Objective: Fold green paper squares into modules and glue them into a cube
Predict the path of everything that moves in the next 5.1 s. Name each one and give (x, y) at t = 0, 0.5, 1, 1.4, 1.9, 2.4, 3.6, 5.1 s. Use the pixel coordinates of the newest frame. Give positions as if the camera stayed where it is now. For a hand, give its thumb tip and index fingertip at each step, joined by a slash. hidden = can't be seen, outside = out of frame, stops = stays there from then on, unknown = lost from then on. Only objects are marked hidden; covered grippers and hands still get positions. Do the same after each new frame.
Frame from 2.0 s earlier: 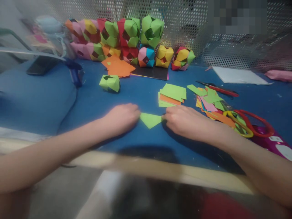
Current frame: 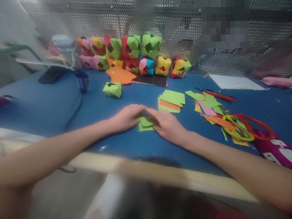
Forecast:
green origami paper square: (146, 123) (146, 123) (148, 118) (148, 116) (146, 120) (144, 121) (146, 107) (147, 112)
left hand: (139, 116)/(147, 114) (140, 118)/(147, 117) (142, 116)/(146, 113) (142, 112)/(143, 110) (137, 115)/(142, 111) (137, 116)/(144, 115) (141, 104)/(140, 99) (142, 113)/(143, 107)
right hand: (156, 122)/(144, 110) (155, 122)/(144, 111) (155, 113)/(153, 105) (152, 116)/(150, 110) (155, 116)/(149, 111) (151, 119)/(144, 111) (153, 111)/(152, 106) (154, 110)/(153, 105)

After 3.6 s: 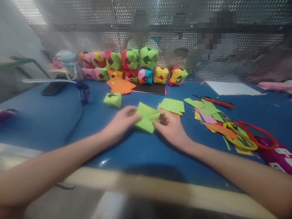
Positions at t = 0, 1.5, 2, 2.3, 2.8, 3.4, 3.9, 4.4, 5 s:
green origami paper square: (146, 117) (147, 123) (146, 130) (145, 132) (145, 134) (145, 122) (146, 121) (146, 124) (142, 133)
left hand: (141, 115)/(140, 109) (142, 124)/(144, 117) (139, 126)/(143, 126) (138, 127)/(143, 127) (141, 128)/(139, 132) (138, 120)/(137, 120) (142, 121)/(141, 118) (138, 123)/(139, 120) (137, 127)/(144, 123)
right hand: (154, 122)/(153, 116) (155, 121)/(154, 116) (153, 128)/(146, 120) (152, 128)/(144, 122) (150, 128)/(145, 128) (154, 120)/(153, 113) (155, 120)/(153, 115) (154, 123)/(150, 119) (150, 128)/(143, 125)

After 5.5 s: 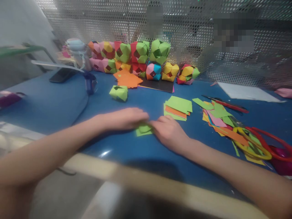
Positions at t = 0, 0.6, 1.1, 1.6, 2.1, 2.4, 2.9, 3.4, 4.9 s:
green origami paper square: (144, 129) (149, 115) (151, 120) (151, 118) (153, 122) (155, 125) (152, 126) (152, 127) (150, 128)
left hand: (140, 122)/(143, 125) (141, 101)/(137, 93) (150, 117)/(148, 113) (149, 116)/(150, 113) (149, 112)/(154, 116) (153, 117)/(149, 125) (152, 118)/(151, 123) (151, 121)/(149, 125) (148, 122)/(152, 125)
right hand: (154, 126)/(149, 127) (161, 117)/(156, 113) (155, 119)/(154, 116) (157, 116)/(157, 117) (157, 115)/(160, 116) (158, 115)/(156, 119) (156, 118)/(154, 120) (155, 120)/(154, 120) (159, 124)/(146, 123)

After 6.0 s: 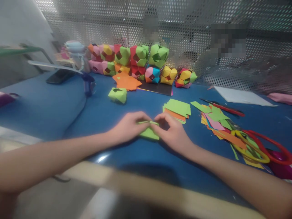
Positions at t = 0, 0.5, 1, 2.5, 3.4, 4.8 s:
left hand: (150, 124)/(151, 126) (151, 122)/(154, 122) (150, 125)/(152, 124) (151, 120)/(149, 121) (150, 120)/(152, 119) (151, 121)/(150, 122)

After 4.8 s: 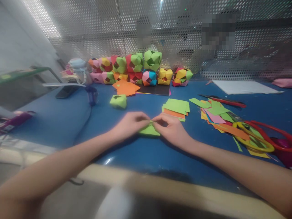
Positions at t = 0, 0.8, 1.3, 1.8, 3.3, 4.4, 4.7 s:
green origami paper square: (149, 129) (147, 127) (148, 129) (146, 125) (148, 122) (151, 127) (148, 121)
left hand: (150, 122)/(151, 124) (141, 124)/(151, 122) (146, 124)/(150, 125) (147, 118)/(145, 120) (144, 119)/(142, 120) (148, 125)/(145, 122) (149, 119)/(147, 116)
right hand: (154, 124)/(151, 126) (154, 123)/(154, 128) (154, 125)/(154, 130) (155, 118)/(152, 121) (155, 116)/(153, 118) (156, 123)/(155, 125) (155, 124)/(149, 122)

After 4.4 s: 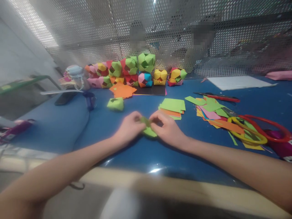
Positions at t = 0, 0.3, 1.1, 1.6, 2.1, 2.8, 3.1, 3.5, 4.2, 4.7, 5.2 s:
green origami paper square: (147, 128) (144, 122) (147, 120) (145, 120) (147, 124) (147, 128) (147, 129) (147, 128) (148, 129) (148, 137) (146, 130)
left hand: (145, 125)/(142, 123) (145, 120)/(144, 117) (142, 119)/(145, 114) (141, 116)/(143, 114) (144, 120)/(145, 119) (147, 122)/(148, 122) (145, 122)/(147, 122) (144, 123)/(147, 123) (147, 123)/(148, 124) (147, 129)/(147, 134) (146, 122)/(146, 124)
right hand: (152, 123)/(151, 125) (151, 124)/(145, 123) (145, 127)/(141, 120) (145, 129)/(142, 123) (151, 120)/(152, 117) (150, 121)/(153, 123) (154, 125)/(150, 127) (149, 123)/(149, 123) (150, 123)/(150, 126) (148, 126)/(148, 129) (149, 123)/(148, 123)

